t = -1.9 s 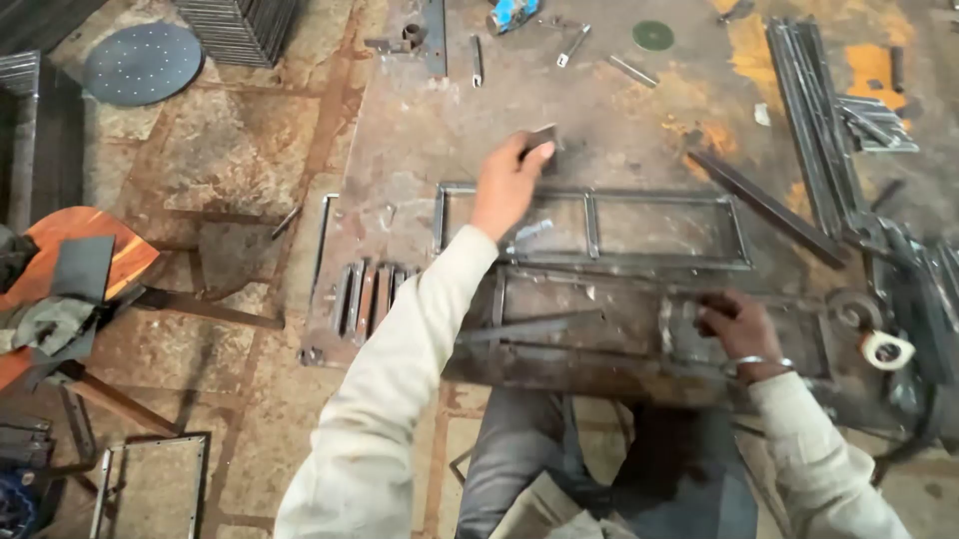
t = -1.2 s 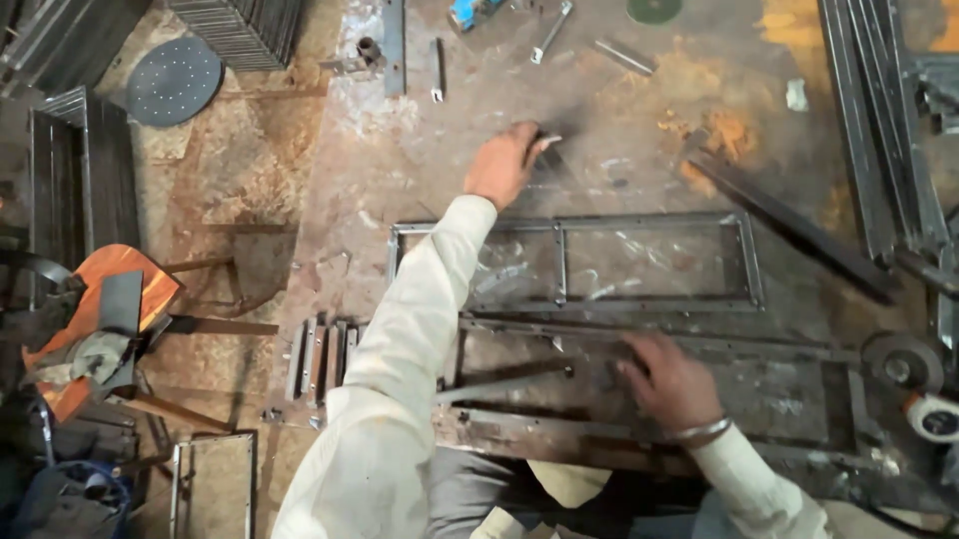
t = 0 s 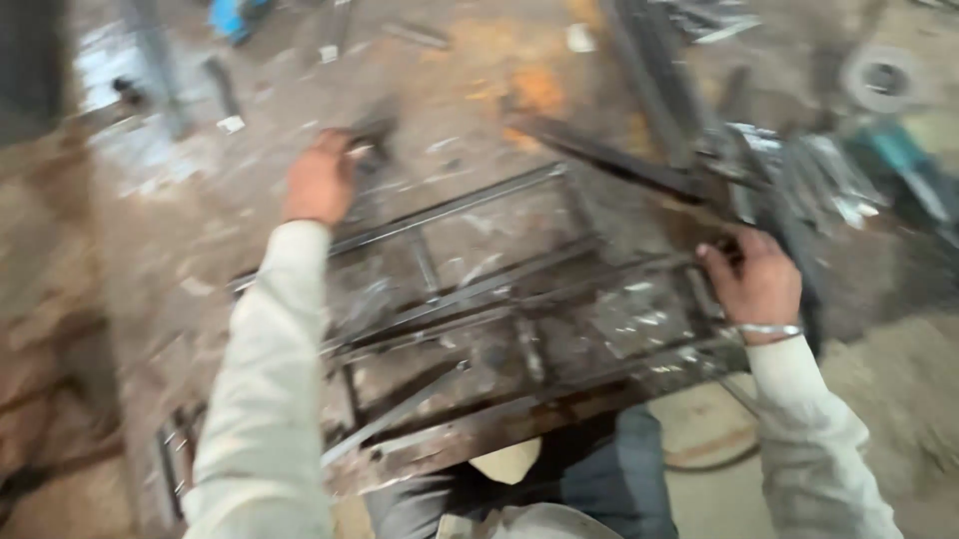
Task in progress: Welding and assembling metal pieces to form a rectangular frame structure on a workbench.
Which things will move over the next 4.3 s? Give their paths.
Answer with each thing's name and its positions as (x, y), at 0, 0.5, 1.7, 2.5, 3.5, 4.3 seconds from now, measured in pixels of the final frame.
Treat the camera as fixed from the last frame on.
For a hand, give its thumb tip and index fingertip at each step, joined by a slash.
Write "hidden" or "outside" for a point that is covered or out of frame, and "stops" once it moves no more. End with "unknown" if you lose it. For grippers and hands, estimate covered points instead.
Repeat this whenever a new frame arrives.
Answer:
rectangular metal frame with crossbar: (424, 260) (424, 260) (424, 260) (414, 220) (420, 213) (427, 219)
short flat metal strip: (367, 147) (362, 149) (366, 151) (371, 165) (389, 178) hidden
left hand: (353, 156)/(353, 137) (351, 147)/(349, 141) (359, 153)/(357, 146) (378, 181)/(384, 157) (389, 205)/(395, 182) (393, 222)/(397, 197)
right hand: (702, 249)/(724, 237) (754, 245)/(791, 229) (502, 231)/(506, 196) (438, 206)/(462, 193) (441, 193)/(450, 170) (475, 195)/(481, 165)

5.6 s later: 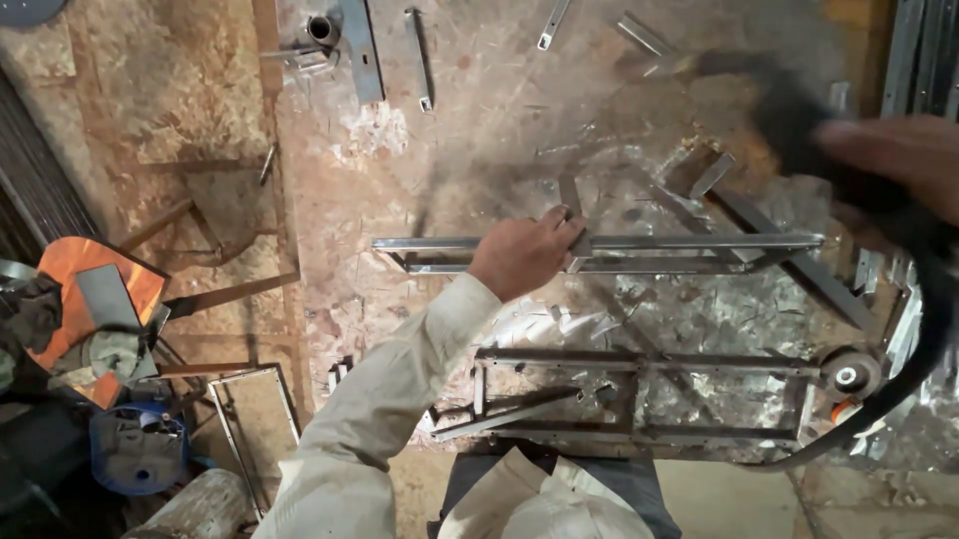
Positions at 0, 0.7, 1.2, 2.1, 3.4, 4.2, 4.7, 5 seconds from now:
rectangular metal frame with crossbar: (587, 253) (596, 249) (577, 242) (580, 231) (584, 247) stops
short flat metal strip: (571, 201) (558, 195) (561, 184) (571, 181) (562, 191) stops
black welding torch with hose: hidden (674, 147) (662, 166) (686, 159) (663, 176) (655, 176) (652, 156) (657, 154)
left hand: (571, 251)/(577, 219) (570, 254)/(574, 215) (558, 240)/(578, 202) (569, 228)/(580, 202) (564, 249)/(573, 213) stops

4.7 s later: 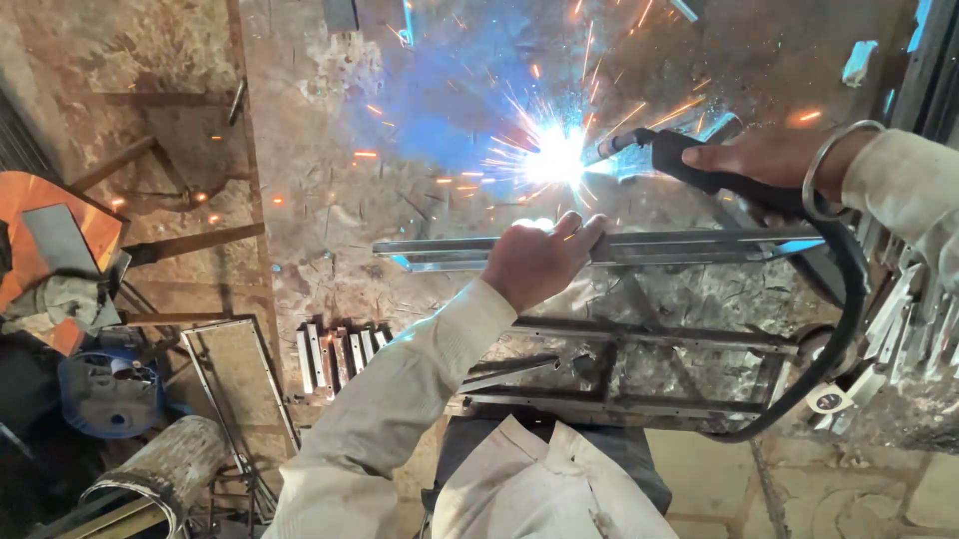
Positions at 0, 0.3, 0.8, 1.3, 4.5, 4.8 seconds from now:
rectangular metal frame with crossbar: (602, 249) (601, 247) (600, 246) (603, 245) (574, 256) (574, 256)
short flat metal strip: (580, 195) (581, 192) (580, 191) (582, 188) hidden (583, 216)
black welding torch with hose: (685, 156) (691, 154) (689, 152) (695, 149) hidden (958, 327)
left hand: (584, 248)/(597, 219) (582, 245)/(598, 220) (581, 240)/(594, 218) (581, 249)/(597, 214) (580, 387)/(578, 386) (419, 473)/(385, 480)
right hand: (689, 156)/(733, 196) (692, 152)/(728, 193) (698, 153)/(743, 191) (703, 148)/(740, 188) (814, 395)/(861, 397) (665, 418)/(696, 412)

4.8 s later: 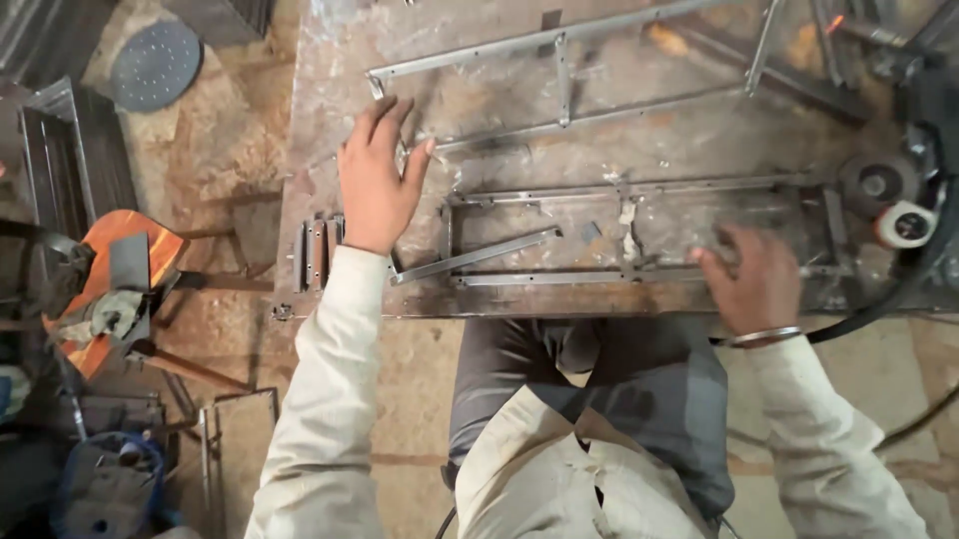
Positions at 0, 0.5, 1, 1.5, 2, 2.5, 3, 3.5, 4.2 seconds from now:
small flat metal shim: hidden hidden hidden hidden (585, 147) (617, 151) (706, 134) (704, 125) (713, 109)
left hand: (435, 145)/(409, 102) (477, 118)/(463, 86) (486, 82)/(472, 56) (361, 227)/(352, 208) (447, 120)/(438, 103) (534, 43)/(522, 28) stops
right hand: (697, 254)/(723, 230) (628, 248)/(645, 228) (576, 192)/(591, 176) (510, 132)/(532, 123) (569, 148)/(580, 141) (614, 158)/(615, 148) (695, 138)/(707, 128) (693, 130)/(710, 128) (697, 113)/(712, 116)

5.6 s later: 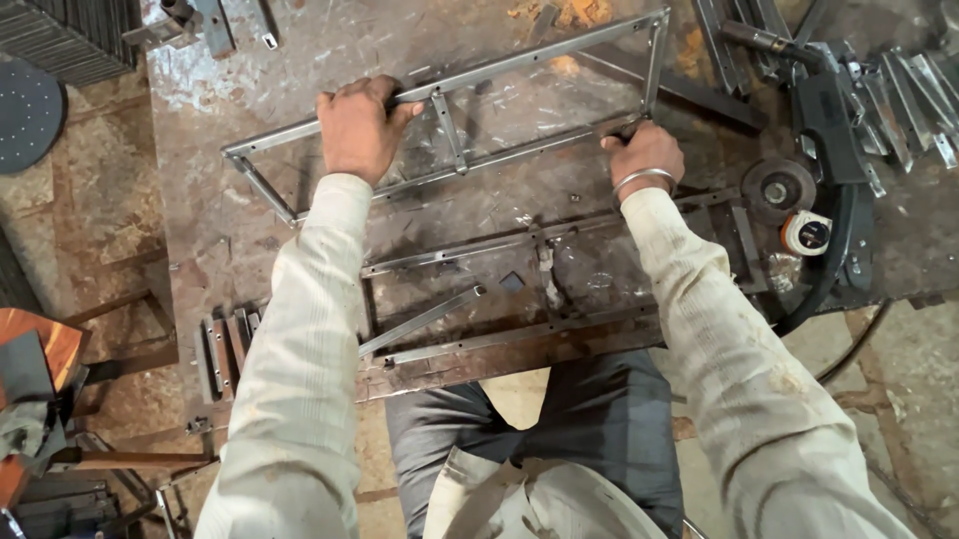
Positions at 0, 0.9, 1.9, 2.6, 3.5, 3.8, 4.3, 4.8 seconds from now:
rectangular metal frame with crossbar: (451, 130) (408, 151) stops
right hand: (605, 142)/(627, 140) (585, 224)/(595, 211) (436, 310)/(437, 290) (456, 290)/(447, 285) (427, 306)/(425, 272) (428, 303)/(435, 277) (362, 142)/(347, 110) (352, 188)/(338, 172)

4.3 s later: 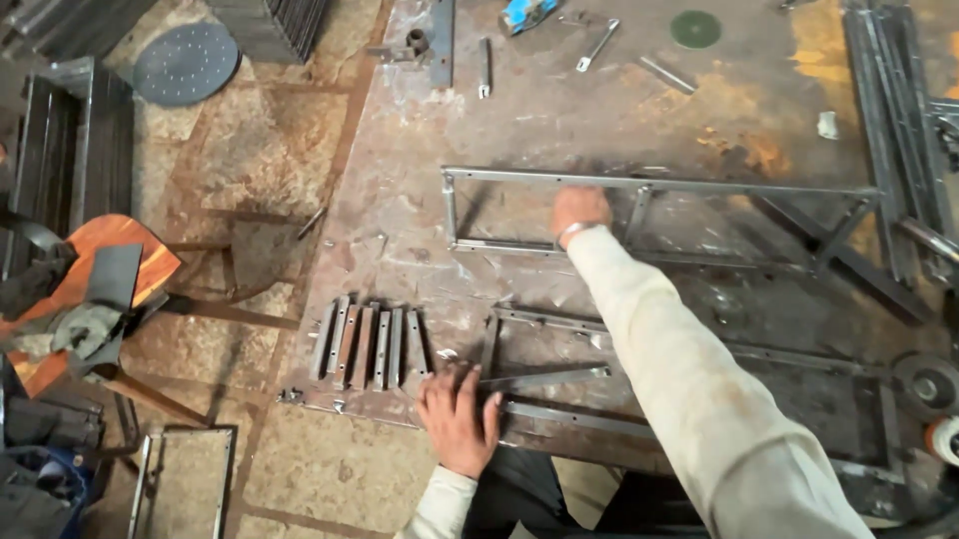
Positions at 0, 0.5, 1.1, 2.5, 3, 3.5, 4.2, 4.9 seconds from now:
rectangular metal frame with crossbar: (635, 220) (635, 220) (635, 220) (651, 233) (649, 229) (655, 227) (681, 225) (681, 225)
small flat metal shim: hidden (552, 208) (534, 259) (504, 261) (503, 256) hidden hidden hidden
left hand: (498, 391)/(478, 364) (507, 389)/(490, 363) (466, 204)/(454, 195) (489, 212)/(481, 205) (485, 208)/(479, 199) (484, 209)/(478, 207) (465, 174)/(451, 154) (658, 248)/(649, 225)
right hand: (567, 198)/(569, 169) (555, 230)/(548, 212) (534, 266)/(532, 252) (504, 273)/(511, 268) (502, 266)/(514, 262) (506, 269)/(522, 259) (733, 437)/(733, 438) (776, 485)/(777, 477)

